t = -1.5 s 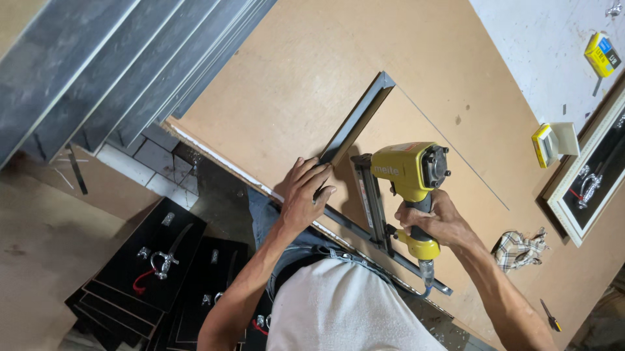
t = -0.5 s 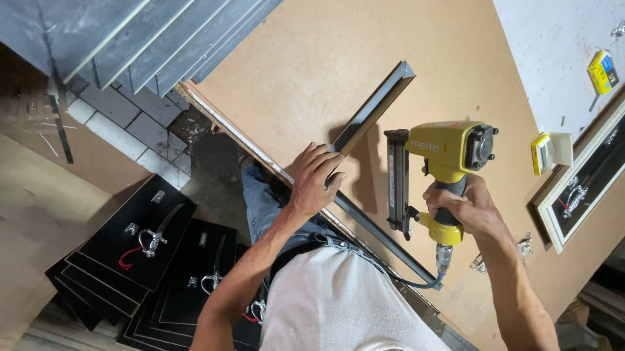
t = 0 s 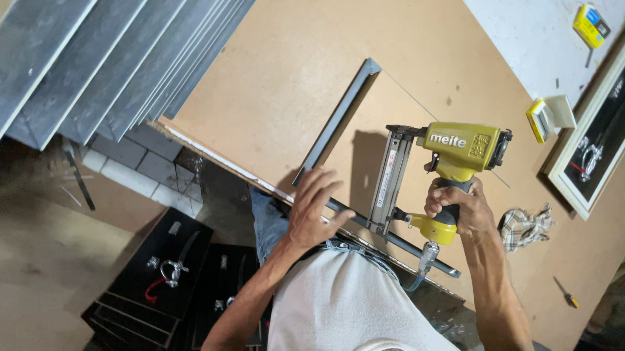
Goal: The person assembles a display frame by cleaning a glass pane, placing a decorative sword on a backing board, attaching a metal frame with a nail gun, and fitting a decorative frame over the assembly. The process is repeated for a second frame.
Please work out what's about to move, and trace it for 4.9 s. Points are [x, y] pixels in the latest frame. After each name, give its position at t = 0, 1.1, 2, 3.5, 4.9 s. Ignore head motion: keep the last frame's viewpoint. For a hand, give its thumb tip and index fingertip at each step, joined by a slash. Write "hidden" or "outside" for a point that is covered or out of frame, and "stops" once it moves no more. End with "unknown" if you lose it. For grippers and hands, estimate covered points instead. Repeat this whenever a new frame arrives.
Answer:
yellow pneumatic nail gun: [449, 168] [532, 292] [501, 338] [521, 341] [483, 341]
strip of nails: hidden hidden hidden [554, 135] [493, 302]
left hand: [349, 211]/[339, 186] [467, 228]/[457, 238] [568, 126]/[565, 127] [552, 133]/[552, 131] [484, 301]/[488, 300]
right hand: [440, 197]/[432, 172] [519, 292]/[520, 281] [490, 341]/[493, 328] [506, 343]/[510, 328] [470, 339]/[474, 328]

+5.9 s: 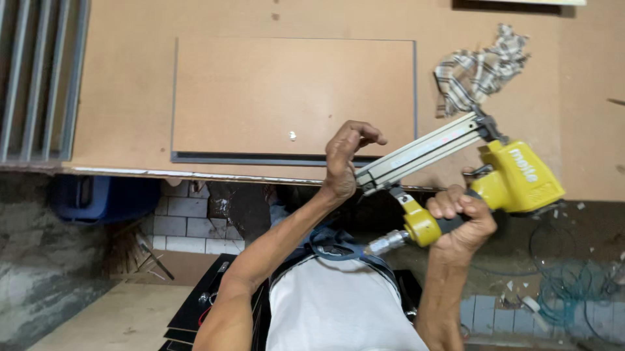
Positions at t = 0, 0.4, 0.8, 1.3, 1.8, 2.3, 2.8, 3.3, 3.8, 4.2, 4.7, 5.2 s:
yellow pneumatic nail gun: [490, 187] [477, 90] [283, 61] [241, 45] [236, 48] [243, 48] [235, 70] [241, 102] [244, 101] [240, 103] [287, 141] [276, 165]
left hand: [352, 135]/[369, 135] [213, 126]/[197, 113] [212, 128]/[200, 116] [214, 126]/[200, 109] [221, 101]/[213, 87] [221, 100]/[217, 91] [219, 119]/[214, 112] [216, 142]/[205, 125] [218, 142]/[209, 127] [221, 140]/[211, 127] [230, 160]/[216, 135] [225, 161]/[216, 140]
right hand: [469, 202]/[465, 192] [463, 140]/[460, 113] [288, 89]/[285, 79] [248, 68]/[249, 65] [243, 69]/[243, 64] [251, 72]/[250, 65] [241, 96]/[240, 86] [250, 124]/[250, 120] [253, 125]/[256, 123] [251, 123]/[252, 120] [293, 167]/[291, 156] [284, 191]/[279, 181]

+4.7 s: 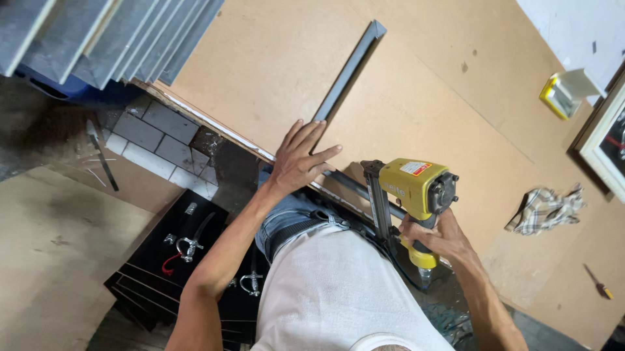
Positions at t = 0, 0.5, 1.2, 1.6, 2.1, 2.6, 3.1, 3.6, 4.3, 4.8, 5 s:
yellow pneumatic nail gun: [410, 199] [391, 216] [391, 225] [439, 255] [440, 261] [467, 283] [480, 296] [481, 292] [520, 294] [544, 275] [544, 274]
left hand: [330, 169]/[341, 145] [319, 162]/[337, 148] [324, 161]/[343, 152] [358, 192]/[372, 177] [377, 208]/[393, 202] [391, 215]/[403, 199] [416, 233]/[437, 228] [418, 236]/[435, 228] [417, 230]/[434, 224] [353, 117]/[337, 80] [344, 72]/[316, 61]
right hand: [406, 229]/[404, 214] [380, 241]/[376, 225] [381, 259]/[380, 240] [419, 284]/[416, 278] [415, 291]/[414, 278] [438, 305]/[438, 287] [450, 314]/[451, 297] [451, 311]/[451, 298] [495, 304]/[495, 292] [497, 244]/[501, 239] [482, 208]/[477, 207]

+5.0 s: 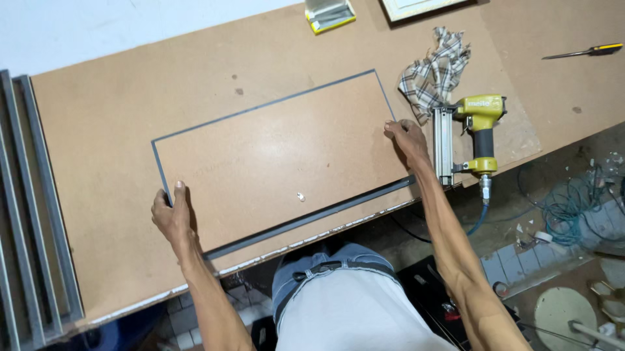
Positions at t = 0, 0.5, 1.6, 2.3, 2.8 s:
display frame with brown backing board and gray rim: [281, 159] [307, 166] outside outside outside
left hand: [177, 181]/[163, 193] [74, 139]/[88, 105] [269, 158]/[284, 157] [303, 164]/[314, 163] [252, 192]/[262, 188]
right hand: [389, 126]/[394, 124] [562, 158]/[545, 138] outside [441, 6]/[442, 19] [325, 60]/[325, 66]

